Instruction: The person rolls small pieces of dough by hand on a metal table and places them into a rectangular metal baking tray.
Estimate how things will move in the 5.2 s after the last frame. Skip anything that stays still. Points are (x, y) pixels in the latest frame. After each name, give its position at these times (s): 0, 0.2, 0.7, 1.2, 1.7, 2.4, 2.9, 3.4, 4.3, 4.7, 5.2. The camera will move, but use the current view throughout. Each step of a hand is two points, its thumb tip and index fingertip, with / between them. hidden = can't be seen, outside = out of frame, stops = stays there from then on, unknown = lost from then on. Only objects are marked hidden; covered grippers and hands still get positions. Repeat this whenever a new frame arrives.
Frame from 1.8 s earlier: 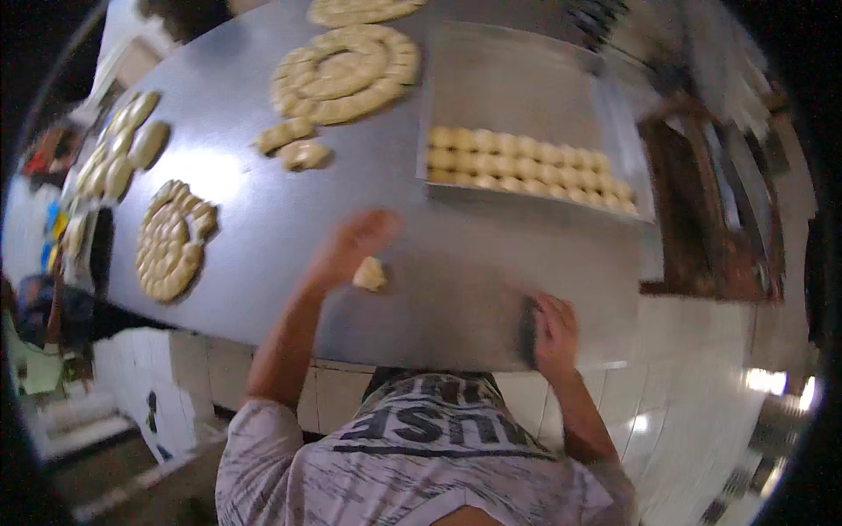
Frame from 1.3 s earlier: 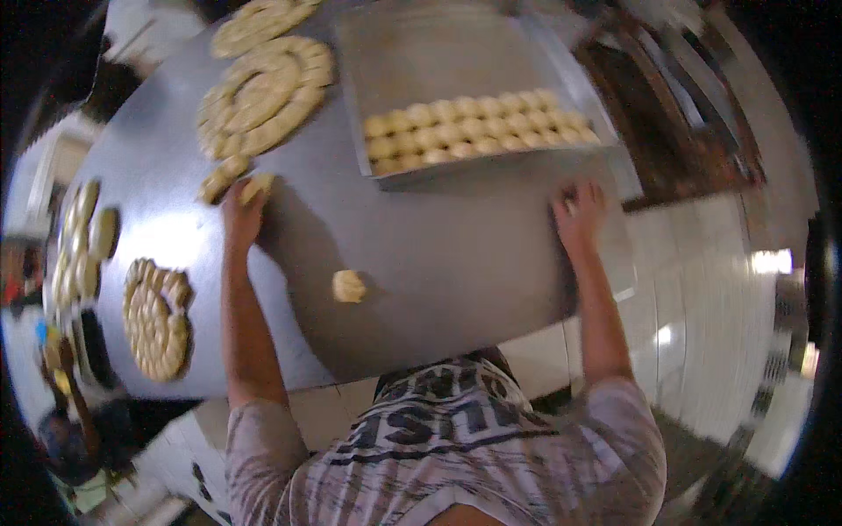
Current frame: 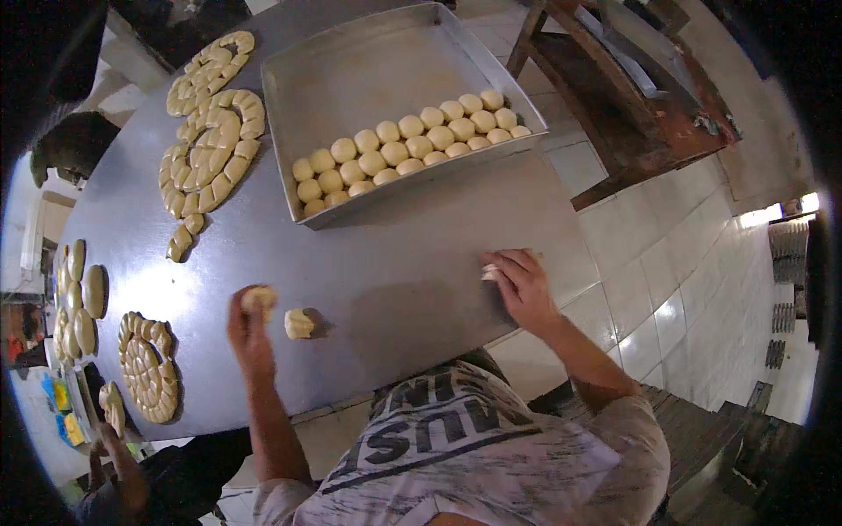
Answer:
pale dough ball: (489, 272) (474, 228) (488, 245) (427, 86) (297, 151) stops
lumpy dough piece: (300, 323) (300, 323) (300, 323) (300, 323) (308, 328) (327, 308) (340, 306) stops
pale dough piece: (259, 300) (263, 310) (287, 294) (279, 329) (440, 290) (479, 211) (504, 158) (317, 140) stops
pale dough piece: (193, 224) (193, 224) (193, 224) (193, 224) (193, 224) (193, 224) (193, 224) (215, 230) hidden hidden (334, 133)
pale dough piece: (183, 237) (183, 237) (183, 237) (183, 237) (183, 237) (183, 237) (183, 237) (203, 236) (366, 278) (362, 295) (298, 273)
pale dough piece: (176, 250) (176, 250) (176, 250) (176, 250) (176, 250) (176, 250) (176, 250) (194, 240) (338, 284) (337, 314) (275, 291)
left hand: (268, 303)/(268, 296) (271, 293)/(265, 303) (295, 284)/(295, 279) (276, 317)/(281, 319) (318, 329)/(311, 305) (337, 302)/(327, 298) (181, 271)/(171, 278) (218, 241)/(197, 231) (364, 298)/(348, 278) (347, 316)/(329, 299) (294, 295)/(280, 277)
right hand: (488, 269)/(478, 249) (470, 206)/(475, 186) (475, 235)/(482, 220) (429, 87)/(431, 71) (429, 283)/(417, 265) (478, 213)/(483, 203) (502, 148)/(498, 133) (313, 176)/(314, 154) (507, 199)/(516, 186) (513, 206)/(513, 192) (333, 124)/(333, 116)

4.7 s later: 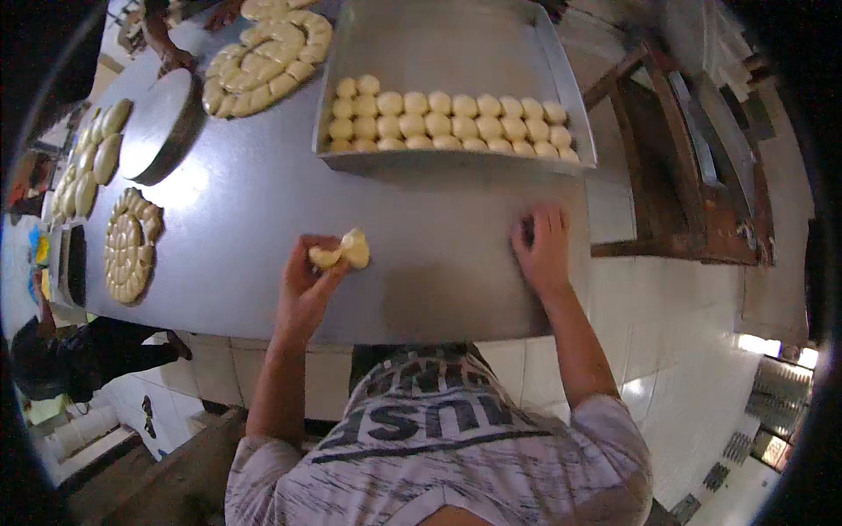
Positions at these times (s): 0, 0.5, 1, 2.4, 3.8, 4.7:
pale dough piece: (354, 247) (303, 202) (511, 262) (409, 83) stops
pale dough piece: (324, 256) (271, 211) (252, 189) (313, 188) (549, 135) (432, 82)
pale dough piece: hidden hidden hidden hidden (261, 90) (300, 71)
pale dough piece: hidden hidden hidden hidden (244, 103) (283, 85)
left hand: (332, 262)/(321, 238) (290, 222)/(283, 200) (262, 191)/(259, 184) (294, 196)/(323, 195) (258, 218)/(252, 217) (295, 89)/(281, 76)
right hand: (537, 223)/(542, 210) (394, 75)/(397, 68) (529, 241)/(540, 226) (362, 157)/(356, 133) (566, 141)/(575, 132) (470, 251)/(483, 243)

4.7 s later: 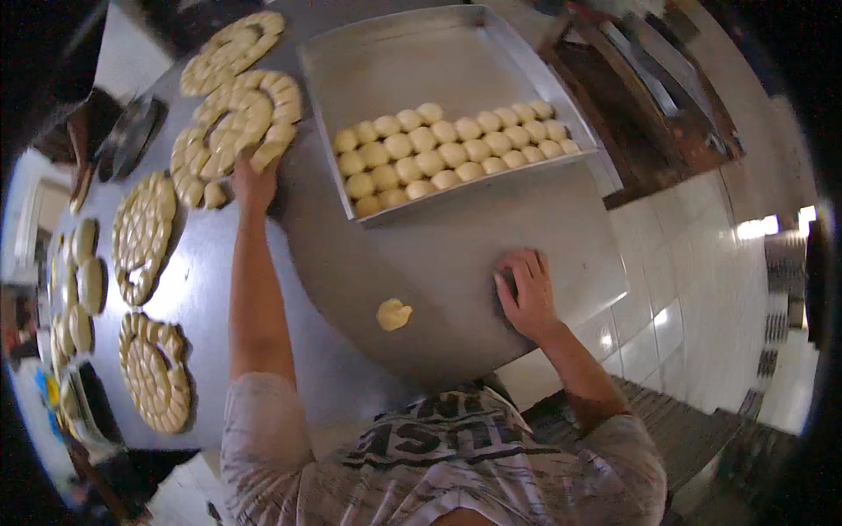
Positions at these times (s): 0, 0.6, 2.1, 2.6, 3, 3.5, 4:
lumpy dough piece: (393, 314) (393, 314) (393, 314) (393, 314) (393, 314) (413, 317) (364, 311)
pale dough piece: (279, 135) (300, 252) hidden (539, 260) (468, 386) (541, 291) (560, 224)
pale dough piece: (264, 155) (292, 277) (367, 292) (345, 251) stops
left hand: (278, 156)/(257, 145) (298, 281)/(288, 265) (380, 282)/(372, 282) (415, 312)/(412, 280) (460, 390)/(464, 368) (419, 338)/(427, 319) (382, 309)/(375, 311)
right hand: (516, 265)/(524, 253) (560, 230)/(568, 218) (534, 228)/(544, 217) (534, 265)/(528, 235) (452, 384)/(424, 349) (528, 315)/(522, 295) (541, 232)/(548, 219)

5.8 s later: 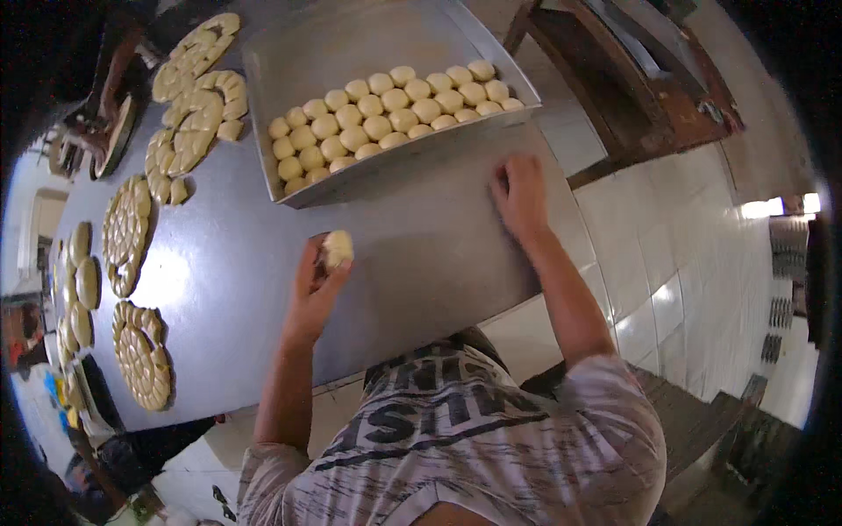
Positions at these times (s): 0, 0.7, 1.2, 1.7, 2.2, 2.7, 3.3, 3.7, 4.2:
lumpy dough piece: hidden (506, 236) (469, 145) (428, 67) stops
pale dough piece: (337, 249) (276, 275) (303, 267) (278, 267) (485, 244) (494, 147) (495, 36) (445, 60) (445, 60)
small cut dough piece: (178, 191) (178, 191) (178, 191) (178, 191) (178, 190) (202, 214) (248, 289) (364, 243) (456, 250)
left hand: (343, 260)/(332, 242) (294, 283)/(286, 261) (315, 256)/(306, 261) (298, 252)/(292, 257) (201, 199)/(183, 190) (208, 207)/(203, 214) (265, 274)/(259, 283) (326, 240)/(340, 233) (242, 131)/(232, 108)
right hand: (507, 177)/(515, 174) (488, 229)/(495, 222) (496, 205)/(500, 189) (423, 45)/(428, 44) (477, 212)/(480, 191) (457, 209)/(469, 201) (489, 44)/(493, 37) (369, 248)/(359, 221) (439, 229)/(450, 217)

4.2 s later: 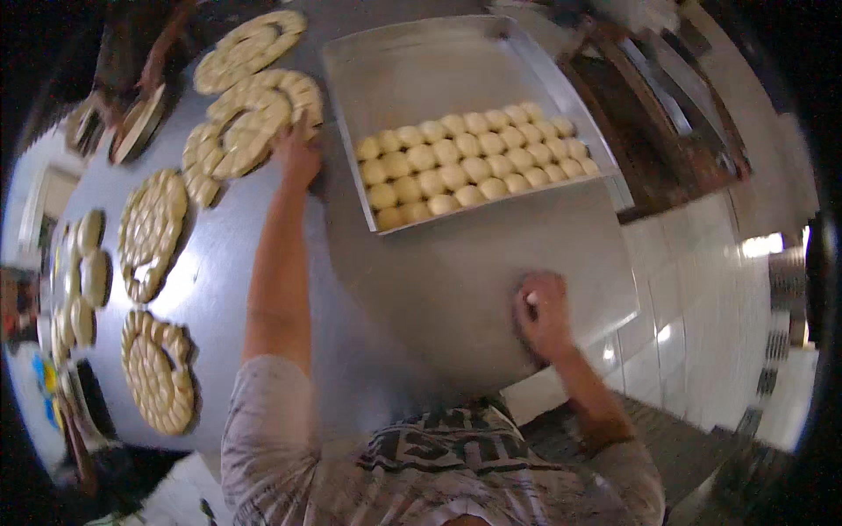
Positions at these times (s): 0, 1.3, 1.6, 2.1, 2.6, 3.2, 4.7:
small cut dough piece: (531, 299) (556, 114) stops
small cut dough piece: (305, 130) (497, 290) (519, 281) (547, 269) (530, 115) (372, 128) (372, 128)
pale dough piece: (207, 193) (207, 193) (212, 190) (228, 215) (307, 338) (547, 302) hidden
pale dough piece: hidden hidden (210, 182) (217, 213) (288, 338) (347, 301) (344, 261)
left hand: (312, 141)/(305, 113) (408, 265)/(426, 269) (209, 188)/(192, 193) (224, 207)/(219, 204) (299, 332)/(289, 310) (357, 301)/(359, 294) (320, 272)/(345, 257)
right hand: (521, 278)/(532, 268) (497, 297)/(482, 278) (526, 246)/(535, 232) (532, 266)/(540, 249) (546, 113)/(541, 101) (534, 300)/(531, 279) (381, 151)/(382, 131)

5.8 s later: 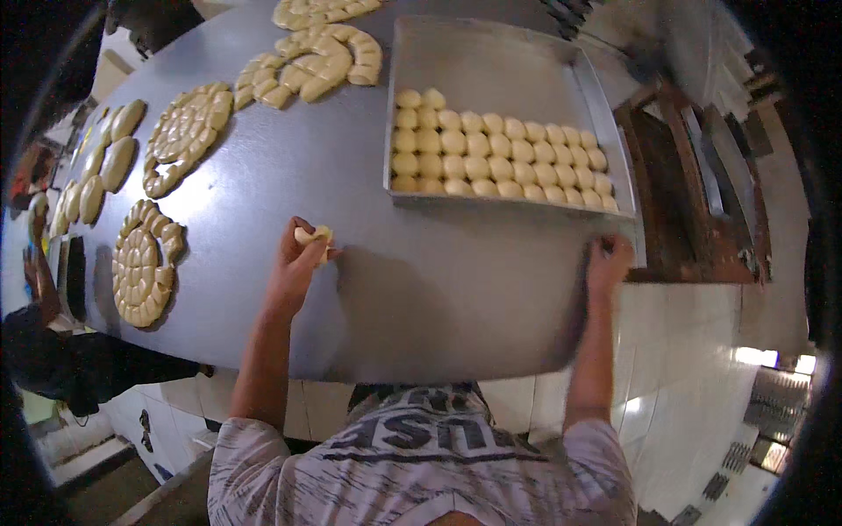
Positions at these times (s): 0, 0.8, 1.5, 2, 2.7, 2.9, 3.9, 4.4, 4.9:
pale dough piece: (314, 239) (380, 227) (507, 257) (570, 275) (482, 102) stops
pale dough piece: (276, 96) (276, 96) (340, 145) (324, 283) (352, 197) (389, 191) (602, 249) (537, 87) (494, 104)
pale dough piece: hidden hidden hidden hidden hidden hidden (305, 238) (345, 236) hidden
left hand: (314, 234)/(308, 239) (350, 196)/(372, 204) (326, 143)/(324, 138) (346, 264)/(339, 263) (334, 180)/(350, 185) (372, 191)/(394, 204) (324, 233)/(315, 239) (346, 219)/(344, 216) (364, 105)/(362, 101)
right hand: (590, 254)/(599, 247) (414, 203)/(409, 176) (584, 260)/(595, 261) (566, 265)/(576, 260) (498, 97)/(504, 89) (397, 203)/(396, 169) (578, 253)/(589, 246) (553, 90)/(556, 84) (525, 293)/(533, 274)

